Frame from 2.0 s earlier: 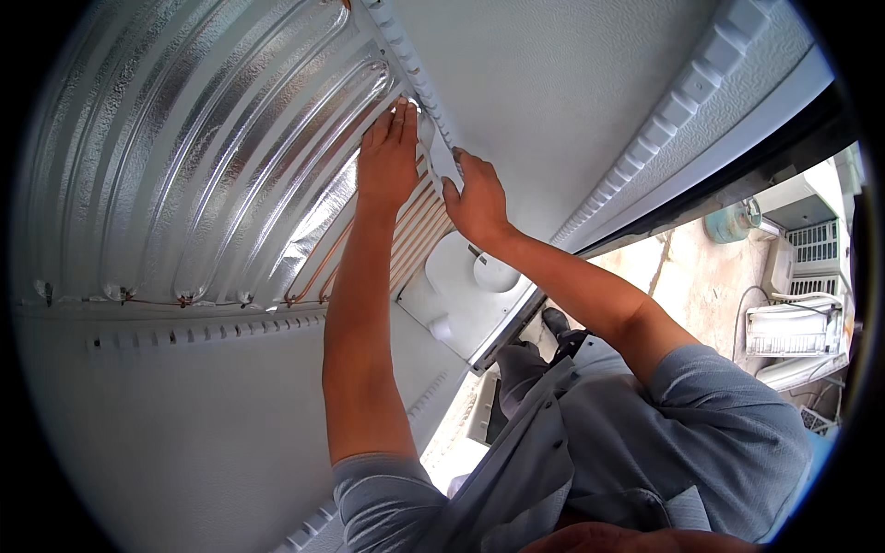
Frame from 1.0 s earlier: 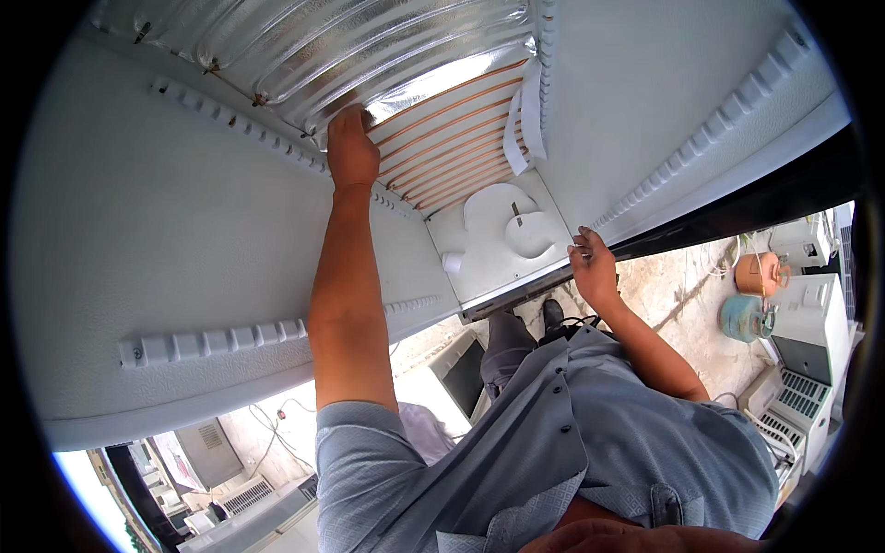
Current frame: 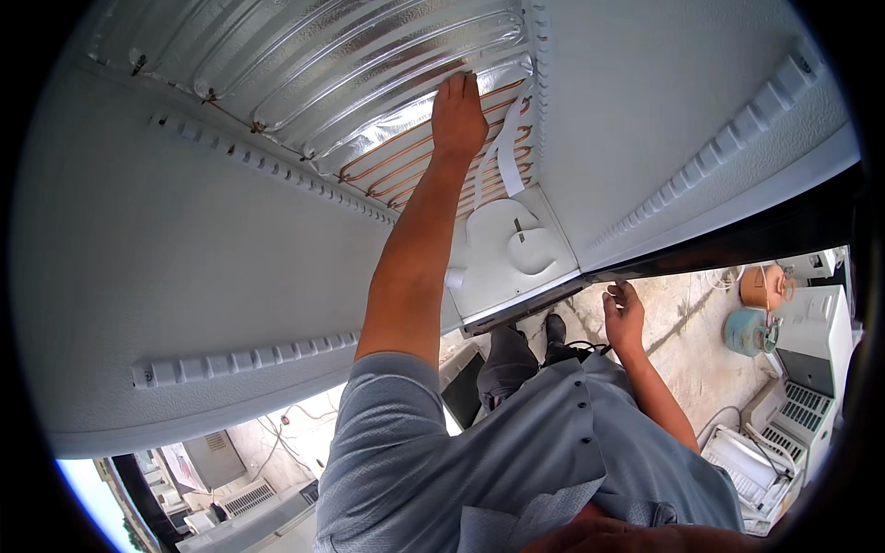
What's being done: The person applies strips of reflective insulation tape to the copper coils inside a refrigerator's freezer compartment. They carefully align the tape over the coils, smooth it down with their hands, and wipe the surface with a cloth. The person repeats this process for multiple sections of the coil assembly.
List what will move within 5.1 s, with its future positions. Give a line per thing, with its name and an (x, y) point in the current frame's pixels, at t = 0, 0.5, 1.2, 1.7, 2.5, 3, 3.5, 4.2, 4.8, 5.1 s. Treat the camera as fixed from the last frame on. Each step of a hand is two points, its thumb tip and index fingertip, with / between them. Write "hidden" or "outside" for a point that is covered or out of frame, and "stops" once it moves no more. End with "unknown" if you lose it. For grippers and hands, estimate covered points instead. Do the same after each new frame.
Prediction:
gray cloth: (420, 440) (420, 440) (420, 440) (420, 440) (348, 481) (366, 498) (400, 438) (416, 436) stops
left hand: (468, 104)/(471, 76) (345, 160)/(342, 141) (409, 183)/(407, 173) (495, 416)/(492, 412) (374, 497)/(368, 497) (385, 516)/(378, 518) (411, 473)/(387, 484) (480, 444)/(477, 442) (482, 423)/(481, 421) (484, 360)/(483, 356)
right hand: (607, 296)/(615, 278) (582, 289)/(589, 270) (543, 273)/(545, 262) (524, 323)/(527, 314) (507, 345)/(508, 335) (477, 392)/(479, 381) (499, 329)/(503, 322) (523, 241)/(533, 242) (528, 250)/(533, 254) (535, 246)/(542, 251)

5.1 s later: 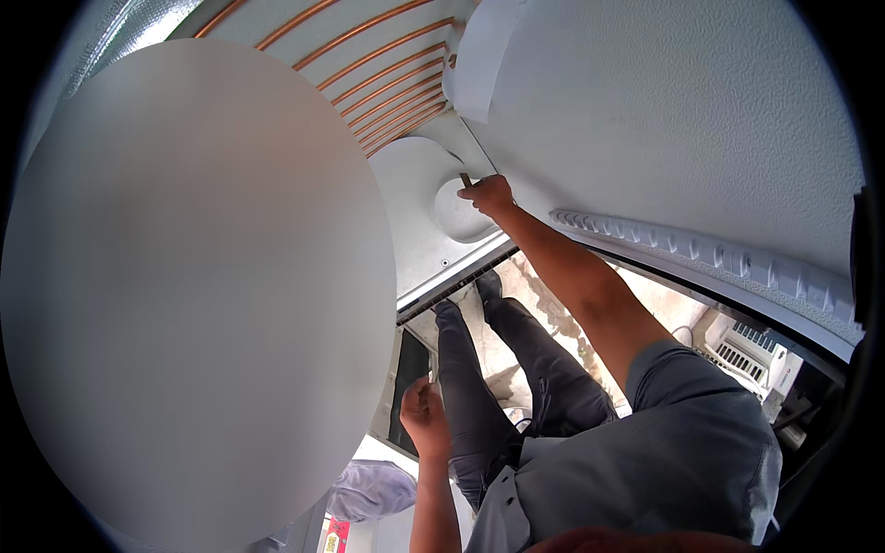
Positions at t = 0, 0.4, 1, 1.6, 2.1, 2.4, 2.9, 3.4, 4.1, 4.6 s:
small utility knife: (467, 184) (519, 187) outside outside outside outside outside outside hidden (493, 217)
white tape backing strip: (477, 66) (477, 66) outside hidden hidden hidden hidden outside (491, 17) (382, 186)
left hand: (432, 390)/(429, 383) (404, 235)/(398, 217) outside (551, 3)/outside (557, 9)/outside (557, 9)/outside (556, 21)/(529, 6) (553, 24)/(536, 19) (529, 27)/(526, 33) (333, 195)/(332, 197)
right hand: (463, 196)/(474, 201) (517, 202)/(515, 206) outside outside outside outside outside outside outside/(660, 27) (487, 214)/(488, 236)

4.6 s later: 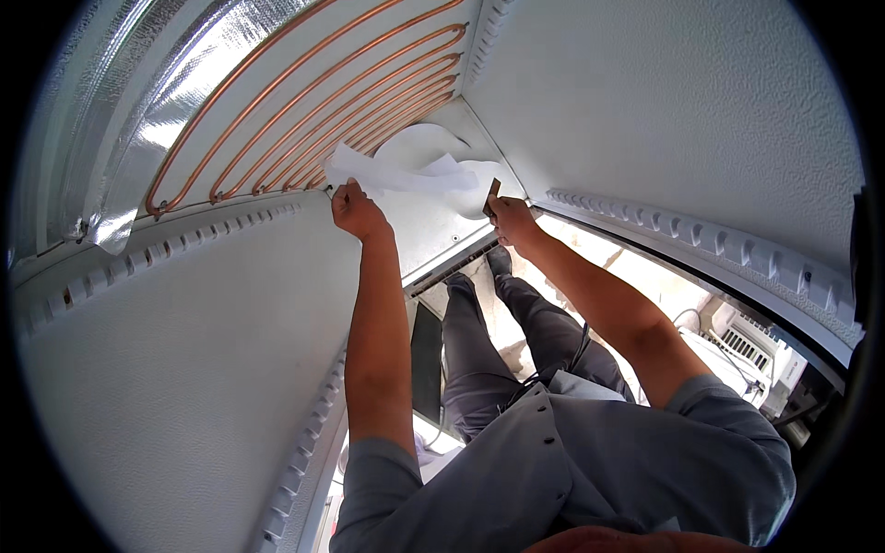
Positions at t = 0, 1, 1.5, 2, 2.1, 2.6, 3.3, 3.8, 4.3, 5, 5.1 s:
small utility knife: (492, 198) hidden hidden hidden hidden (438, 162) stops
white tape backing strip: (394, 173) (376, 209) stops
left hand: (351, 183)/(350, 185) outside (285, 73)/outside (211, 153)/(193, 91) (184, 150)/(172, 118) (143, 143)/(170, 153) (192, 73)/(209, 86) (197, 72)/(213, 82) (186, 86)/(202, 87) (179, 94)/(203, 87) (179, 93)/(204, 87)
right hand: (488, 195)/(489, 215) outside outside outside (222, 1)/outside (216, 86)/(204, 77) (271, 27)/(252, 24) outside outside outside outside

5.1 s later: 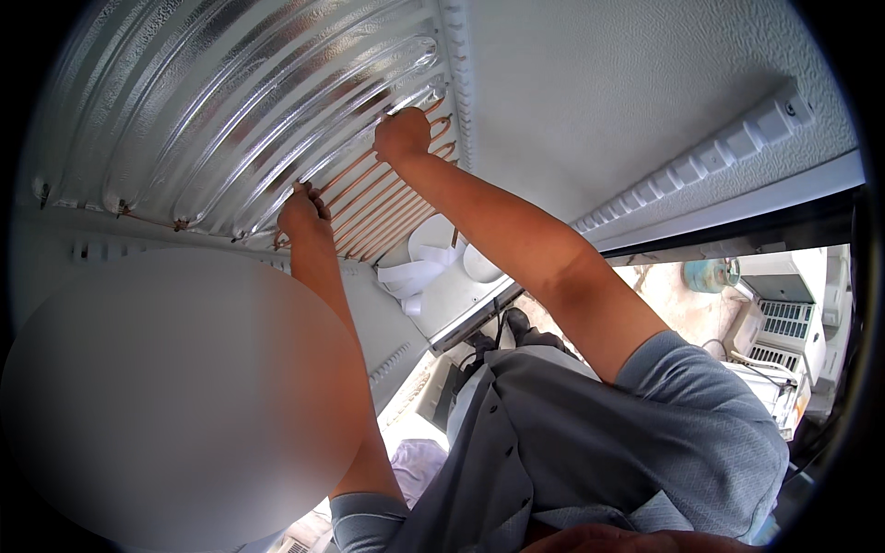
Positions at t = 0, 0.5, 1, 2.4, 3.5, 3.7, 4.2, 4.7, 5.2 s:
left hand: (293, 183)/(307, 182) (290, 186)/(304, 187) (289, 185)/(304, 186) (249, 238)/(257, 234) (283, 194)/(296, 190) (280, 196)/(294, 195) (249, 227)/(260, 222) (305, 172)/(316, 171) (289, 192)/(301, 187)
right hand: (382, 118)/(384, 130) (388, 118)/(398, 117) (382, 100)/(391, 108) (350, 139)/(346, 144) (403, 97)/(409, 103) (410, 97)/(414, 101) (417, 105)/(421, 104) (361, 135)/(361, 140) (396, 114)/(385, 116)

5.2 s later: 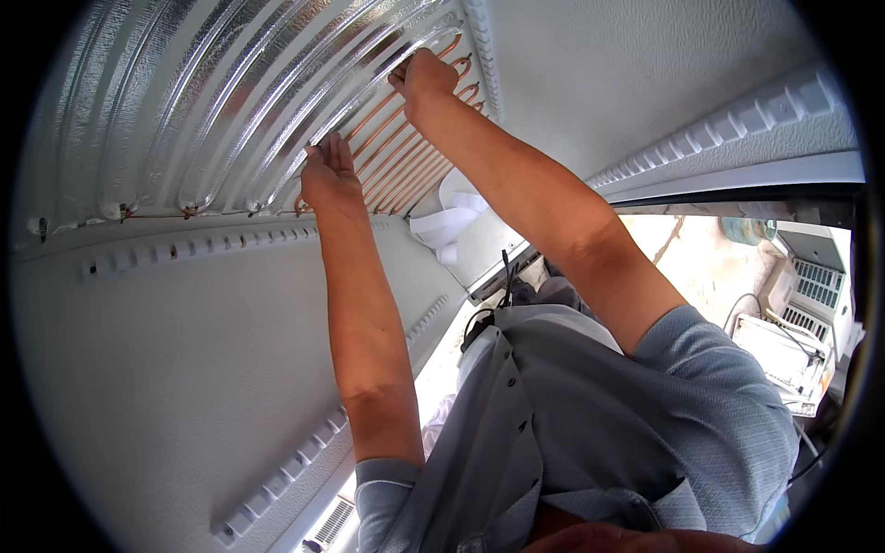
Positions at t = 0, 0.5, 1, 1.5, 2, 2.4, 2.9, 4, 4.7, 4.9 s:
gray cloth: (436, 424) (436, 424) (436, 424) (436, 424) (428, 500) (383, 544) (459, 111) (351, 156) (300, 217) (299, 216)
left hand: (306, 150)/(319, 143) (269, 203)/(281, 188) (334, 205)/(313, 213) (481, 411)/(474, 418) (439, 463)/(447, 466) (457, 506)/(442, 499) (298, 522)/outside (280, 513)/(278, 502) (298, 523)/(283, 491) (297, 521)/(283, 485)
right hand: (413, 55)/(402, 59) (419, 47)/(418, 53) (450, 130)/(451, 135) (477, 292)/(483, 291) (478, 330)/(486, 325) (474, 475)/(414, 448) (461, 96)/(478, 75) (355, 118)/(369, 107) (282, 208)/(299, 201) (275, 211)/(297, 202)

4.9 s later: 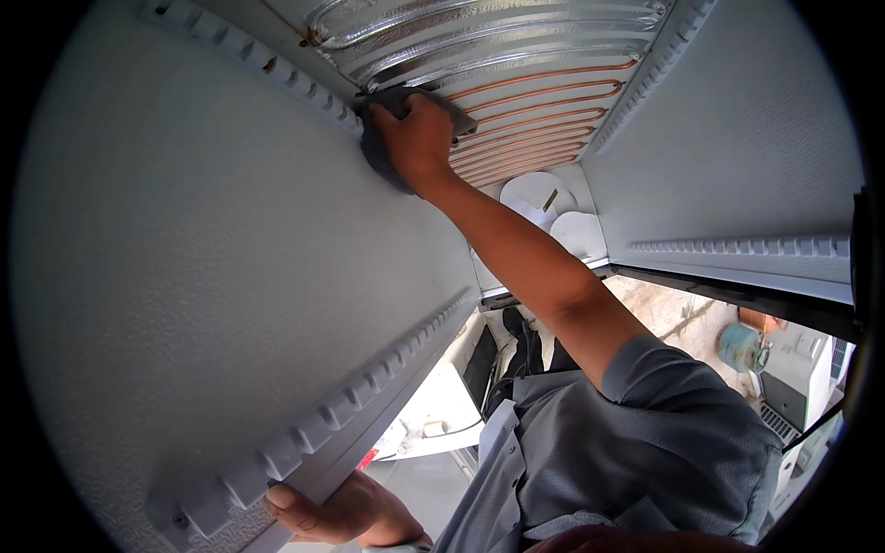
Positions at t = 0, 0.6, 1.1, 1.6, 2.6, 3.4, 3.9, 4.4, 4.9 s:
gray cloth: (398, 131) (432, 131) (650, 87) (641, 85) (625, 108) (601, 91) (582, 101) (425, 173) (452, 148)
left hand: (263, 497)/(254, 437) (248, 473)/(227, 437) (268, 478)/(192, 446) (261, 465)/(205, 439) (257, 451)/(195, 429) (265, 461)/(187, 430) (276, 463)/(192, 450) (274, 464)/(192, 454) (481, 427)/(462, 420)
right hand: (378, 112)/(403, 117) (387, 125)/(408, 117) (602, 60)/(630, 60) (593, 42)/(632, 50) (587, 72)/(596, 77) (596, 50)/(614, 54) (524, 63)/(537, 70) (411, 137)/(415, 121) (433, 90)/(445, 94)

